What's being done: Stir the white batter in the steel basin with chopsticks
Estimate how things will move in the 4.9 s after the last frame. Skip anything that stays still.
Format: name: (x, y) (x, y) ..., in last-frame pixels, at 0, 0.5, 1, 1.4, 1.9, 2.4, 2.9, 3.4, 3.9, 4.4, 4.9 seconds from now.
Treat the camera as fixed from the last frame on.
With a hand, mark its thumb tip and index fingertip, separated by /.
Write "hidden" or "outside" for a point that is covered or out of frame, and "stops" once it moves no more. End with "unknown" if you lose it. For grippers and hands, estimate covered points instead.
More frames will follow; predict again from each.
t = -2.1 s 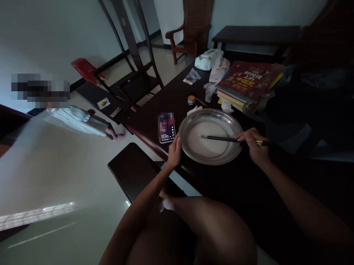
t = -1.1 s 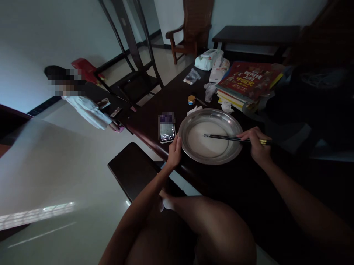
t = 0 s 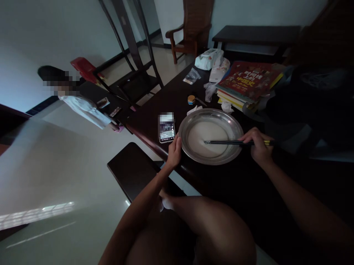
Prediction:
pair of black chopsticks with gold ends: (239, 142) (237, 139) (236, 143) (235, 141) (240, 141) (235, 141) (238, 142) (237, 138) (236, 141) (238, 138) (233, 138)

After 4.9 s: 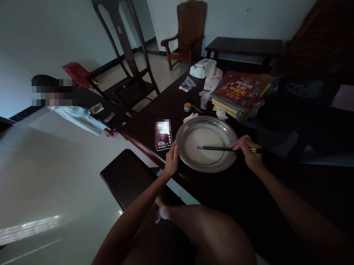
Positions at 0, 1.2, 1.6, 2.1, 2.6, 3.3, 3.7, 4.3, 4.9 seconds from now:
pair of black chopsticks with gold ends: (230, 149) (232, 151) (233, 149) (232, 152) (237, 150) (234, 151) (232, 151) (236, 153) (238, 150)
right hand: (242, 141)/(234, 151) (243, 143)/(236, 152) (245, 143)/(237, 152) (243, 143)/(236, 152) (247, 142)/(238, 152) (245, 143)/(238, 153) (243, 143)/(237, 153) (249, 142)/(240, 153) (249, 141)/(240, 152)

